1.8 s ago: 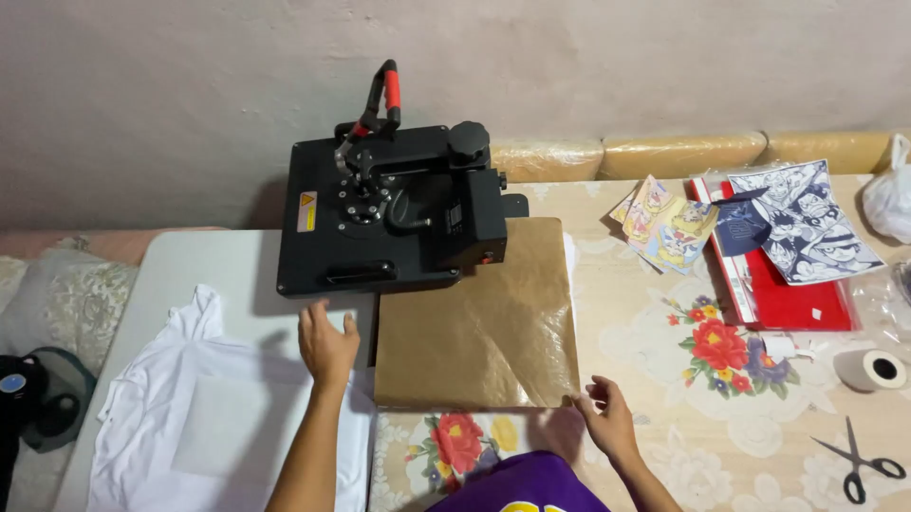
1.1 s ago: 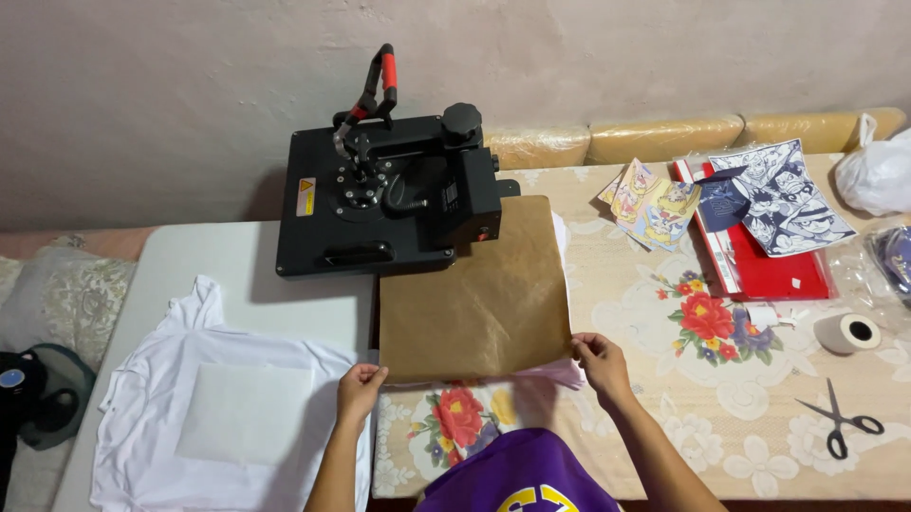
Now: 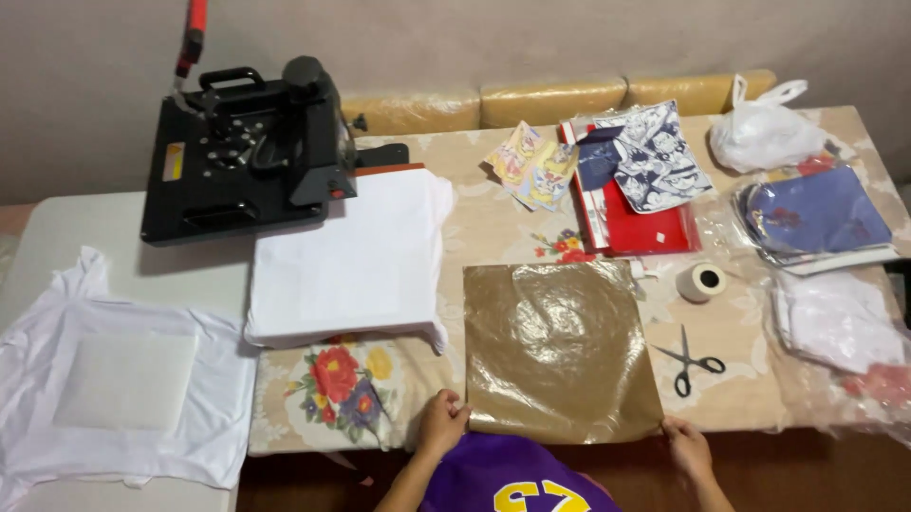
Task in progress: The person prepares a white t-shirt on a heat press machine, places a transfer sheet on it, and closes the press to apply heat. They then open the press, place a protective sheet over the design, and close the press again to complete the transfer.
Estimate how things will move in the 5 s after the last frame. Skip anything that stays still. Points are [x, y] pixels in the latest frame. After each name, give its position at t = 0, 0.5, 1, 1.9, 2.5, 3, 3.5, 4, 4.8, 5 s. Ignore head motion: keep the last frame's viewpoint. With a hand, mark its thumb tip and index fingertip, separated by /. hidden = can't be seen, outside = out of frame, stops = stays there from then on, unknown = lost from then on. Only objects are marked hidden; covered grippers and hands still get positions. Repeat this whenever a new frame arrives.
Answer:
brown protective sheet: [558, 350] [554, 346] [525, 338] stops
left hand: [471, 405]/[460, 399] [478, 387]/[473, 401] [451, 382]/[449, 398] [608, 362]/[594, 354] [610, 390]/[596, 363] [610, 405]/[593, 385] [735, 345]/[725, 340] [785, 261]/[777, 255] [798, 257]/[796, 260] [795, 254]/[789, 255]
right hand: [663, 418]/[657, 418] [643, 409]/[647, 393] [618, 385]/[617, 372] [735, 351]/[726, 346] [731, 349]/[724, 341] [750, 269]/[751, 265] [856, 252]/[855, 239] [857, 289]/[851, 268] [850, 301]/[845, 276] [850, 302]/[845, 277]

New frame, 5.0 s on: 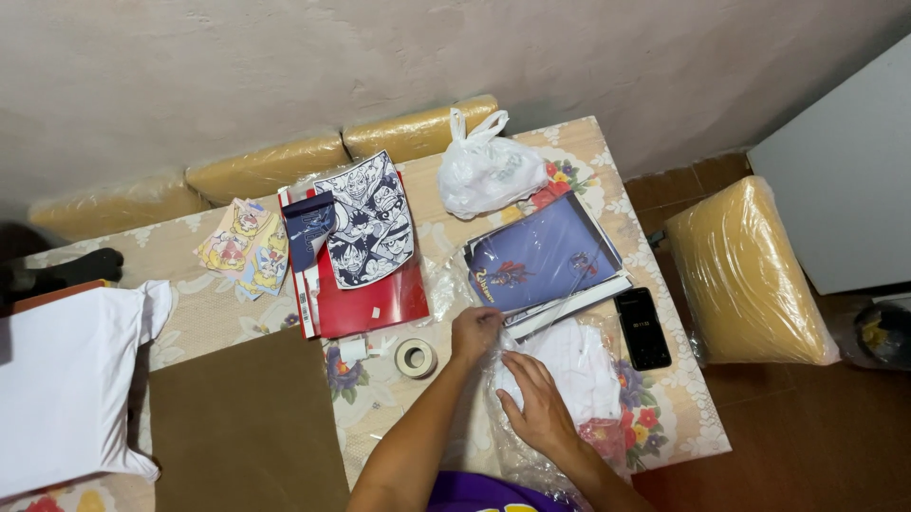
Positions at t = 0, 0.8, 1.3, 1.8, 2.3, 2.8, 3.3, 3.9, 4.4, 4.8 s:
blue printed transfer sheet with white back: [539, 259] [408, 361] [346, 439] outside [234, 485] [232, 441] [223, 437] [246, 419] [233, 434] [233, 434]
small white tape strip: hidden hidden hidden hidden [378, 352] [378, 352] [368, 364] [391, 421] [377, 437] [322, 470]
left hand: [499, 315]/[502, 313] [400, 412]/[406, 405] outside outside [171, 473]/[179, 455] [264, 433]/[258, 406] [285, 486]/[283, 468] [291, 444]/[279, 422] [294, 446]/[294, 433] [326, 468]/[328, 465]
right hand: [499, 389]/[502, 357] [488, 398]/[496, 360] [426, 450]/[407, 439] outside outside/[374, 498] [386, 431]/[391, 411] [380, 382]/[373, 363] [396, 419]/[392, 414] [385, 442]/[383, 430] [329, 472]/[334, 453]

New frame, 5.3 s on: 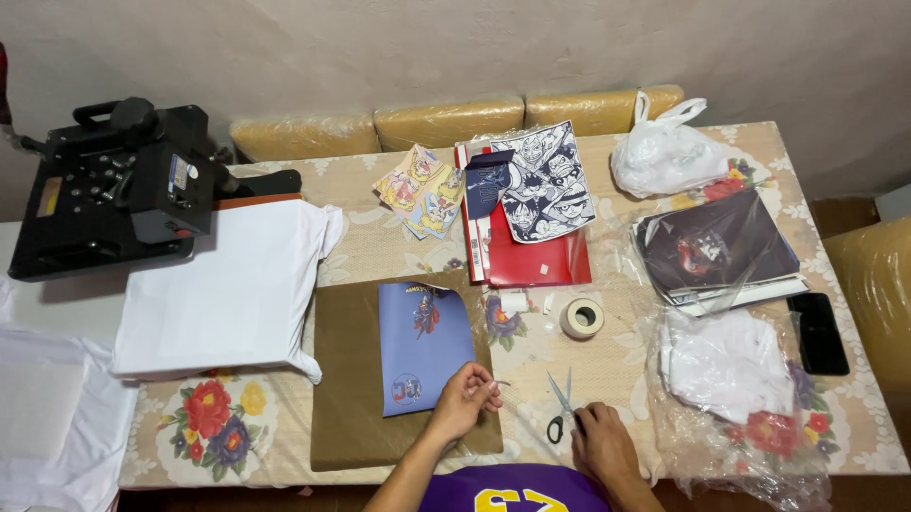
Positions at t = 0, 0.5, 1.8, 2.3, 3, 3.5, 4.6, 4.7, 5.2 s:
black-handled scissors: [567, 410] [568, 412] [537, 403] [546, 395] [555, 405] hidden hidden hidden [560, 403]
small white tape strip: [500, 383] [484, 373] [525, 370] [523, 367] [507, 372] [518, 375] [533, 394] [534, 394] [595, 385]
left hand: [493, 383]/[492, 383] [484, 381]/[479, 370] [521, 374]/[519, 368] [524, 369]/[522, 360] [503, 376]/[503, 369] [519, 383]/[515, 369] [528, 398]/[510, 389] [532, 401]/[513, 390] [520, 379]/[513, 370]
right hand: [572, 430]/[576, 413] [573, 433]/[574, 415] [534, 432]/[529, 398] [540, 417]/[539, 390] [556, 428]/[563, 398] [530, 387]/[521, 377] [538, 403]/[535, 394] [541, 402]/[537, 395] [603, 383]/[595, 382]

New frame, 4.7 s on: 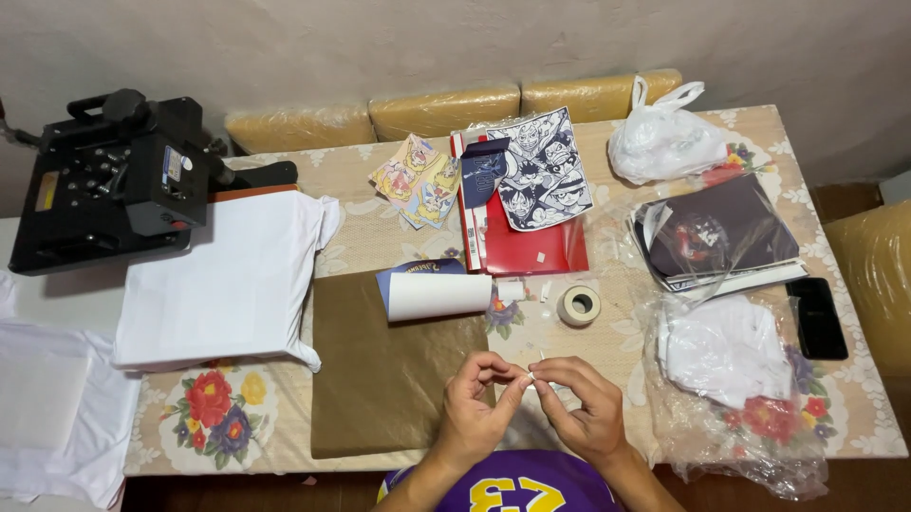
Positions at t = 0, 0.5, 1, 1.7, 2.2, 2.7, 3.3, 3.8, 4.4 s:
blue printed transfer sheet with white back: [434, 292] [434, 292] [434, 292] [434, 292] [434, 292] [405, 315] [192, 358] [44, 327] [105, 322]
small white tape strip: [531, 375] [593, 368] [578, 393] [511, 376] [486, 382] [483, 393] [371, 386] [342, 396] hidden
left hand: [529, 382]/[510, 371] [519, 363]/[511, 354] [523, 310]/[525, 299] [499, 377]/[509, 378] [481, 393]/[478, 382] [436, 370]/[429, 369] [210, 370]/[207, 369] [206, 383]/[211, 378] [208, 382]/[176, 369]
right hand: [538, 383]/[534, 376] [602, 366]/[594, 366] [583, 394]/[573, 396] [520, 379]/[511, 373] [489, 390]/[489, 376] [473, 405]/[484, 379] [356, 401]/[369, 371] [328, 400]/[334, 383] [256, 375]/[261, 381]

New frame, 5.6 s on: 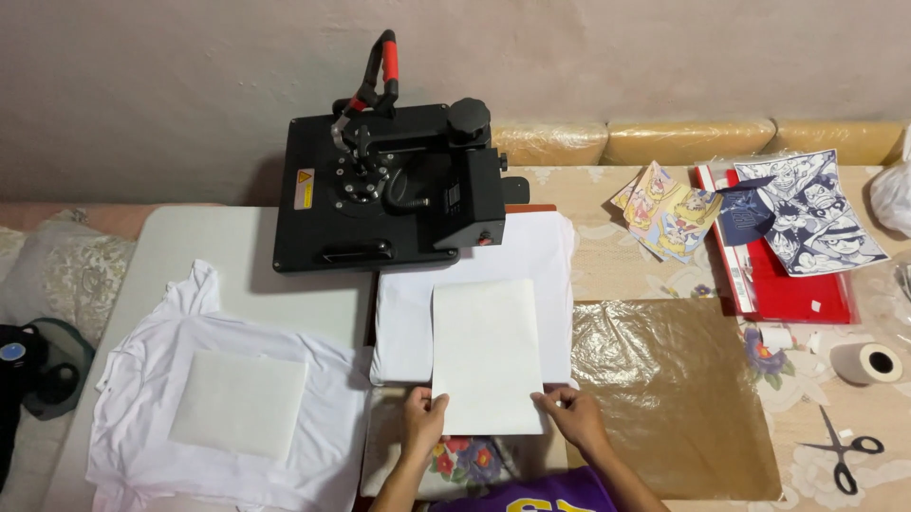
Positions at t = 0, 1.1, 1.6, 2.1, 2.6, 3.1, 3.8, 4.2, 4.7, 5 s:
blue printed transfer sheet with white back: [487, 356] [486, 324] [480, 305] [483, 302] [482, 298] stops
small white tape strip: hidden [556, 374] [554, 353] [546, 355] hidden hidden [533, 326] [528, 321] stops
left hand: [444, 397]/[440, 399] [443, 315]/[435, 315] [436, 295]/[432, 296] [438, 287]/[430, 290] [440, 288]/[430, 286] [473, 293]/[466, 284] [526, 310]/[514, 279] [517, 301]/[517, 280] stops
right hand: [535, 395]/[542, 410] [536, 367]/[541, 377] [530, 347]/[535, 355] [531, 361]/[538, 340] [518, 371]/[520, 333] [515, 368]/[527, 327] [540, 334]/[539, 320] [533, 326]/[531, 319] stops

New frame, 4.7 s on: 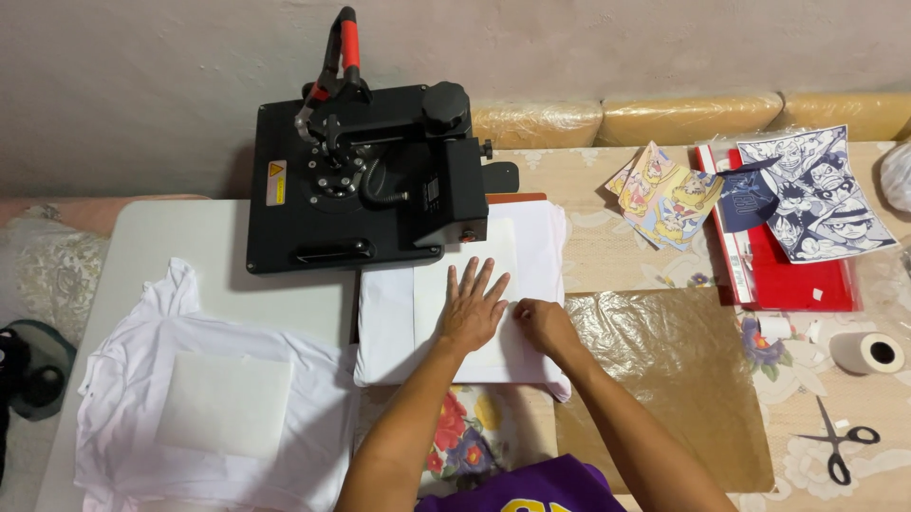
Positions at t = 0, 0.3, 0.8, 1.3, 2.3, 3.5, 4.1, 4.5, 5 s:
left hand: [507, 301]/[509, 277] [507, 301]/[509, 277] [505, 301]/[508, 276] [507, 301]/[508, 275] [495, 335]/[492, 308] [686, 487]/[689, 485] [718, 504]/[719, 501] [684, 509]/[680, 509] outside
right hand: [522, 319]/[516, 316] [521, 321]/[519, 311] [519, 321]/[526, 304] [523, 321]/[536, 311] [589, 376]/[598, 383] [862, 420]/[848, 415] [857, 435]/[849, 431] [843, 431]/[832, 421] [834, 423]/[836, 420]

